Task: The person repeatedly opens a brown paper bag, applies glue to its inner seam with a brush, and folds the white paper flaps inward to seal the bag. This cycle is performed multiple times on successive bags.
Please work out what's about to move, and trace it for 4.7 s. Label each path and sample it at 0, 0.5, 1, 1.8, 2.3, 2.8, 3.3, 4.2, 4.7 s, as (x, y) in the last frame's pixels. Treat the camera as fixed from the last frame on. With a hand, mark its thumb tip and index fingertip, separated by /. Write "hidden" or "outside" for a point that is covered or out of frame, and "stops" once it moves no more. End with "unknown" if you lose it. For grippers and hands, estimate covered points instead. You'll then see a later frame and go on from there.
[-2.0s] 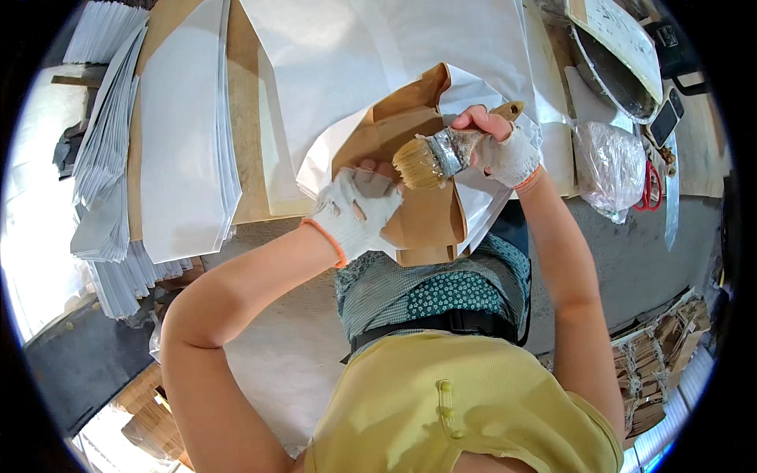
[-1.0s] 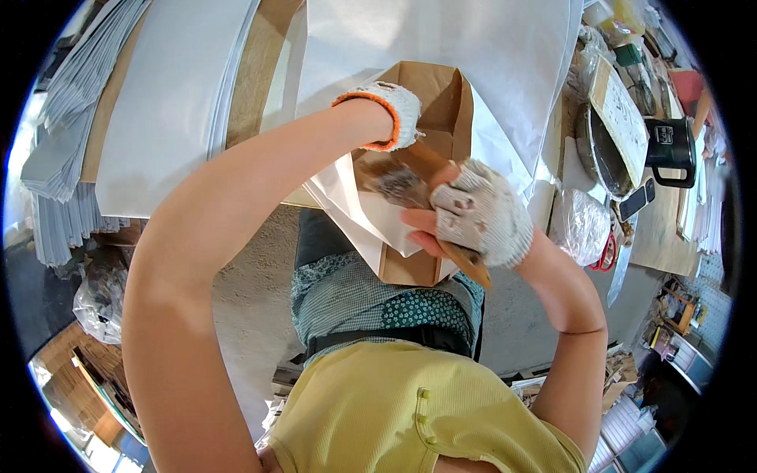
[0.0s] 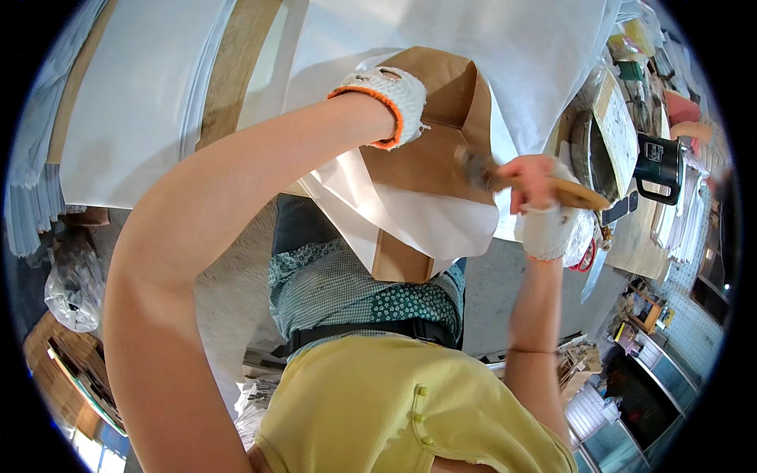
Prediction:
wooden-handled glue brush: (520, 181) (470, 143) (473, 117) (416, 252) (432, 269) (459, 277) (515, 171) (452, 149) (610, 212)
white paper bag with brown lining: (432, 106) (428, 113) (424, 111) (426, 111) (429, 124) (426, 123) (438, 85) (443, 63) (454, 55)
left hand: (400, 125)/(387, 112) (423, 116)/(428, 80) (435, 168)/(402, 94) (375, 118)/(394, 65) (369, 109)/(385, 74) (366, 108)/(383, 71) (359, 154)/(368, 105) (350, 148)/(352, 102) (342, 145)/(358, 107)
right hand: (512, 170)/(506, 169) (456, 159)/(456, 145) (489, 138)/(464, 111) (415, 268)/(410, 253) (429, 284)/(434, 278) (443, 286)/(459, 276) (519, 154)/(505, 162) (436, 146)/(444, 138) (590, 215)/(611, 203)

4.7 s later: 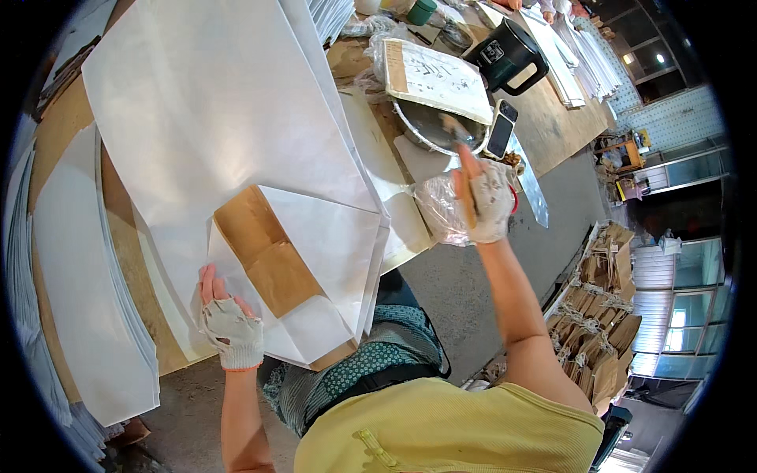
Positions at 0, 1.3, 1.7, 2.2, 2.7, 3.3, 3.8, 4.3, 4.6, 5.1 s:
wooden-handled glue brush: (464, 160) (457, 184) stops
white paper bag with brown lining: (248, 171) (259, 232) (252, 228) (251, 224) (252, 217) (246, 207) (226, 185) (120, 184) (80, 320) (90, 308)
white paper bag with brown lining: hidden hidden (313, 332) (313, 332) (313, 332) (313, 332) (313, 332) (313, 332) (313, 332) (240, 205)
left hand: (231, 297)/(218, 268) (267, 342)/(274, 321) (265, 304)/(256, 300) (262, 267)/(249, 259) (279, 301)/(252, 267) (290, 298)/(268, 259) (284, 319)/(258, 281) (110, 327)/(103, 314) (103, 397)/(102, 394) (225, 272)/(214, 252)
right hand: (455, 176)/(460, 150) (370, 277)/(348, 269) (326, 250)/(326, 247) (305, 240)/(309, 230) (288, 282)/(263, 259) (304, 284)/(279, 254) (351, 235)/(340, 213) (399, 167)/(387, 157) (380, 171)/(367, 158) (340, 215)/(318, 192)

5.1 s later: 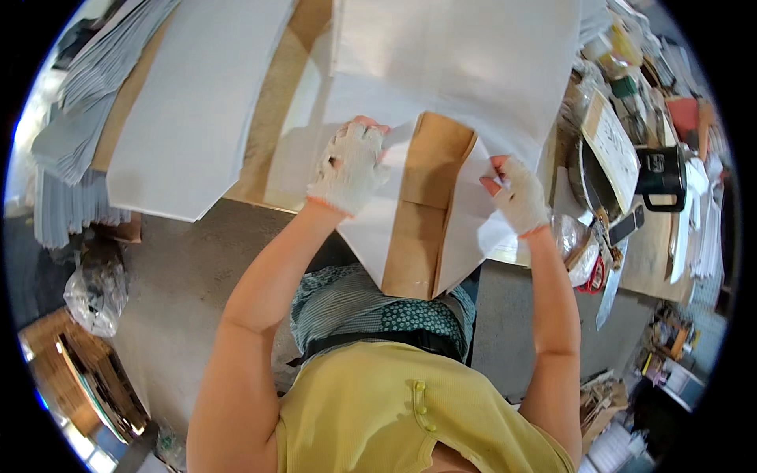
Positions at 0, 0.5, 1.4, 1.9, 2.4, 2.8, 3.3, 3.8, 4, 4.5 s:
white paper bag with brown lining: (444, 118) (435, 140) (448, 112) (459, 119) (445, 129) (438, 138) (439, 160) (436, 167) (432, 156) (453, 103)
left hand: (369, 158)/(373, 135) (374, 237)/(383, 176) (380, 138)/(382, 125) (432, 164)/(420, 161) (439, 152)/(423, 150) (464, 169)/(465, 153) (348, 227)/(378, 189) (381, 225)/(389, 213) (391, 233)/(386, 212) (367, 230)/(368, 195)
right hand: (490, 192)/(487, 161) (449, 239)/(452, 190) (390, 187)/(399, 180) (471, 189)/(475, 175) (458, 205)/(459, 190) (434, 233)/(435, 226) (501, 223)/(497, 204) (485, 221)/(492, 218) (461, 241)/(476, 236) (582, 257)/(583, 245)

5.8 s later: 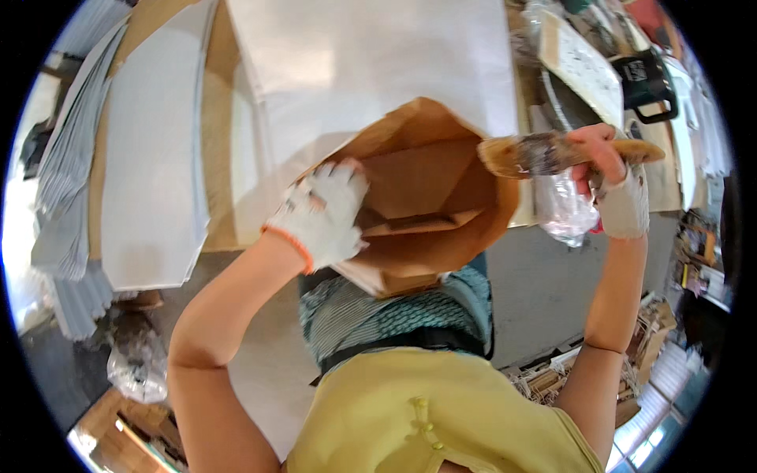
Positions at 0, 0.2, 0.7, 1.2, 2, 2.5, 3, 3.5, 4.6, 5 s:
wooden-handled glue brush: (568, 153) (421, 188) (436, 204) (509, 189) (405, 104) (431, 149) (433, 164) (434, 178) (373, 225) (462, 176)
white paper bag with brown lining: (384, 112) (379, 125) (391, 132) (394, 129) (379, 140) (378, 126) (378, 125) (377, 123) (385, 119) (389, 120)
left hand: (356, 238)/(354, 187) (366, 230)/(343, 167) (384, 164)/(370, 156) (363, 153)/(352, 148) (396, 161)/(352, 119) (350, 205)/(344, 167) (367, 217)/(375, 206) (369, 240)/(362, 220) (362, 152)/(349, 147) (360, 156)/(353, 153)
right hand: (579, 134)/(566, 142) (426, 191)/(423, 179) (430, 195)/(431, 192) (494, 173)/(486, 168) (434, 97)/(409, 90) (460, 134)/(430, 133) (455, 133)/(430, 141) (450, 143)/(430, 154) (391, 230)/(378, 214) (447, 161)/(443, 174)

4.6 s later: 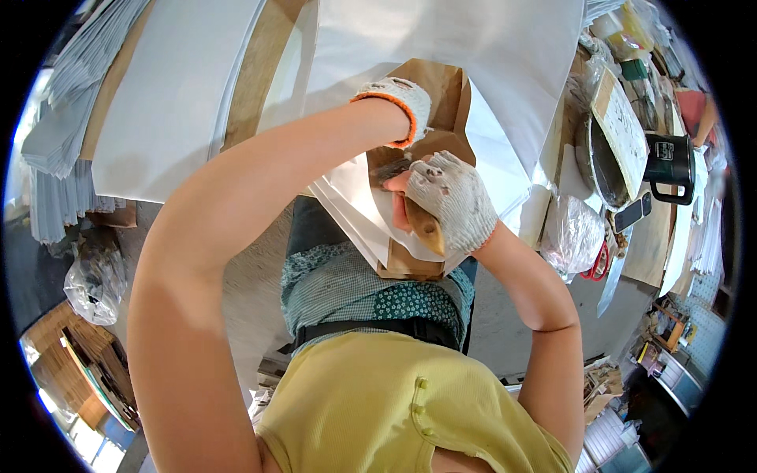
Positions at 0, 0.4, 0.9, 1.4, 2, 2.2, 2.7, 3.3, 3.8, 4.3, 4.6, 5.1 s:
wooden-handled glue brush: (408, 201) (505, 187) (472, 152) (470, 136) (418, 248) (434, 274) (446, 282) (522, 173) (419, 140) (590, 204) (595, 210) (593, 223)
white paper bag with brown lining: (438, 106) (443, 109) (427, 117) (425, 113) (439, 124) (434, 132) (431, 137) (437, 102) (435, 91) (425, 91) (411, 89) (420, 109)
left hand: (405, 129)/(392, 120) (402, 132)/(393, 127) (383, 150)/(365, 101) (438, 181)/(411, 119) (381, 130)/(393, 81) (377, 123)/(387, 81) (378, 123)/(386, 97) (366, 157)/(374, 122) (364, 159)/(366, 120) (354, 156)/(361, 117) (353, 142)/(359, 104) (345, 157)/(357, 135)
right hand: (415, 213)/(409, 192) (491, 167)/(480, 177) (462, 164)/(459, 148) (484, 150)/(466, 124) (421, 260)/(413, 246) (438, 281)/(440, 284) (430, 283)/(434, 277) (514, 155)/(507, 167) (406, 129)/(410, 127) (576, 198)/(586, 180) (558, 211)/(564, 190) (490, 173)/(489, 154)

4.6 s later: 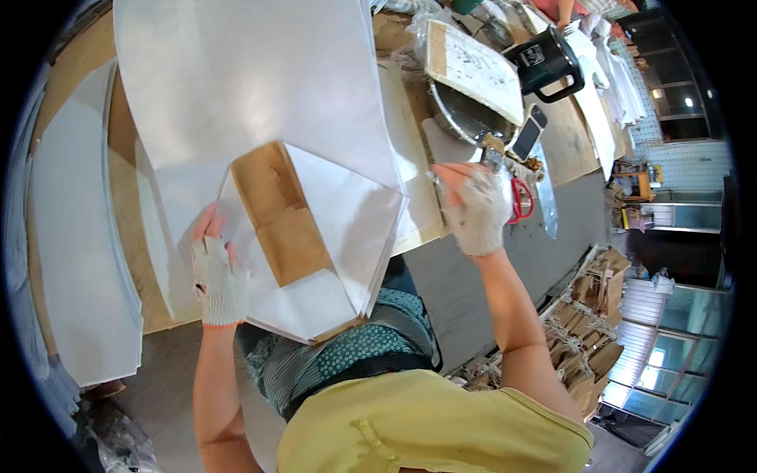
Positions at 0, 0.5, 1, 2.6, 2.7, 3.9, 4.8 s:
white paper bag with brown lining: (266, 154) (281, 172) (283, 184) (264, 160) (263, 158) (77, 254) (77, 254)
white paper bag with brown lining: hidden hidden hidden (327, 298) (327, 298) (208, 107) (236, 107)
left hand: (231, 244)/(218, 209) (233, 259)/(232, 234) (271, 303)/(278, 282) (264, 279)/(240, 239) (276, 280)/(254, 238) (203, 248)/(197, 219) (179, 241)/(163, 234)
right hand: (446, 192)/(440, 171) (363, 197)/(354, 181) (383, 253)/(355, 241) (356, 210)/(342, 185) (355, 204)/(344, 181) (419, 105)/(416, 95) (354, 177)/(342, 152)

